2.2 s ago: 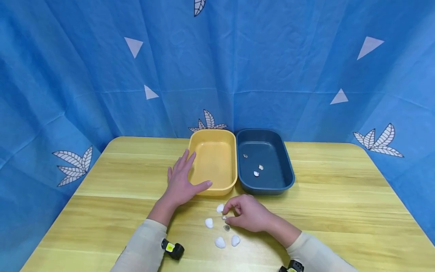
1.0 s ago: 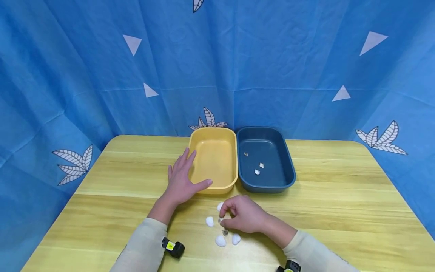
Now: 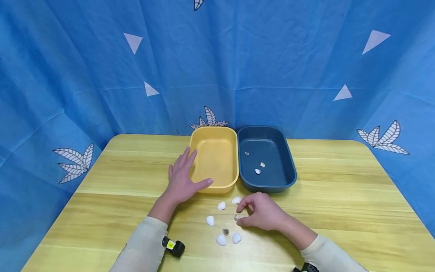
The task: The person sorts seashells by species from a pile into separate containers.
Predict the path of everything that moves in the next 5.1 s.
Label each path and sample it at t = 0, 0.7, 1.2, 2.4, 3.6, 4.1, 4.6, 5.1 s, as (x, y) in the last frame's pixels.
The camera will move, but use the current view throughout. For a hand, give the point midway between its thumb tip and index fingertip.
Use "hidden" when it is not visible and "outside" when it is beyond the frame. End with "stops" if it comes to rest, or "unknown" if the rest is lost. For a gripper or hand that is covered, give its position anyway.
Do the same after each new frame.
small pale seashell: (237, 217) (237, 218) (245, 206) (260, 143) (259, 162) stops
right hand: (239, 218) (238, 218) (245, 207) (260, 144) (258, 147) (251, 166) (235, 201) (226, 219)

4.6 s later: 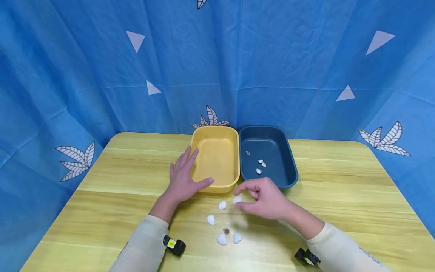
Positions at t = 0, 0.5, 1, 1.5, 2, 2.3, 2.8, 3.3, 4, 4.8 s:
right hand: (236, 201) (227, 218) (227, 225) (227, 232) stops

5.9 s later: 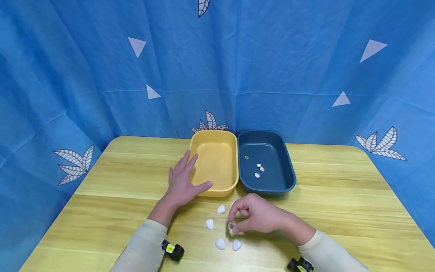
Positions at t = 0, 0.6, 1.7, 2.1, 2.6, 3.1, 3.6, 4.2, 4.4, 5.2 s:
small brownish seashell: (231, 226) (243, 191) (247, 156) (248, 157) (249, 170) stops
right hand: (233, 226) (245, 192) (248, 156) (249, 157) (250, 155) (245, 171) (238, 195) (236, 208) stops

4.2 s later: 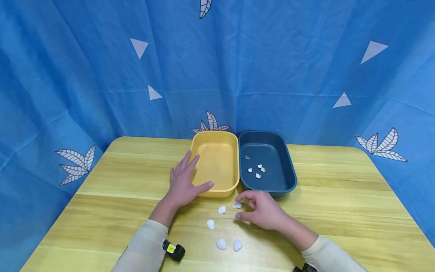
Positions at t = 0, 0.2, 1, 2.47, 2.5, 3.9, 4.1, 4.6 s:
white clam shell: (237, 206) (237, 206) (237, 210) (235, 198) (235, 196) (222, 151) (223, 152) (225, 165)
right hand: (237, 209) (236, 209) (238, 210) (238, 199) (237, 197) (225, 152) stops

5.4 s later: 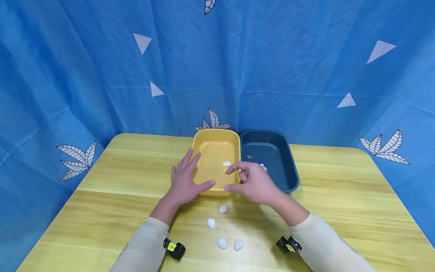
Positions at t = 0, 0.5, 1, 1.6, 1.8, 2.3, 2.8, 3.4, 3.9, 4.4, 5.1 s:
white clam shell: (223, 209) (223, 209) (223, 209) (224, 211) (224, 214) (226, 215) (226, 200) (218, 168) (216, 151) (215, 149) (213, 157)
right hand: (227, 181) (227, 205) (223, 211) (225, 212) (225, 216) (228, 216) (228, 201) (220, 170) (217, 153) stops

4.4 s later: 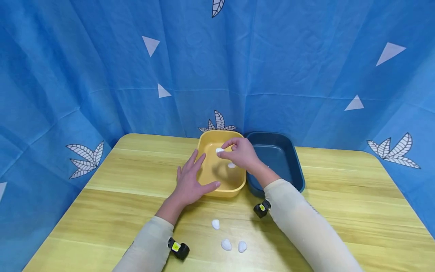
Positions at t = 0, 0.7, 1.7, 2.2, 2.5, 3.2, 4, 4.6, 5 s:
right hand: (221, 152) (222, 152) (227, 188) (219, 216) (219, 218) (218, 225) stops

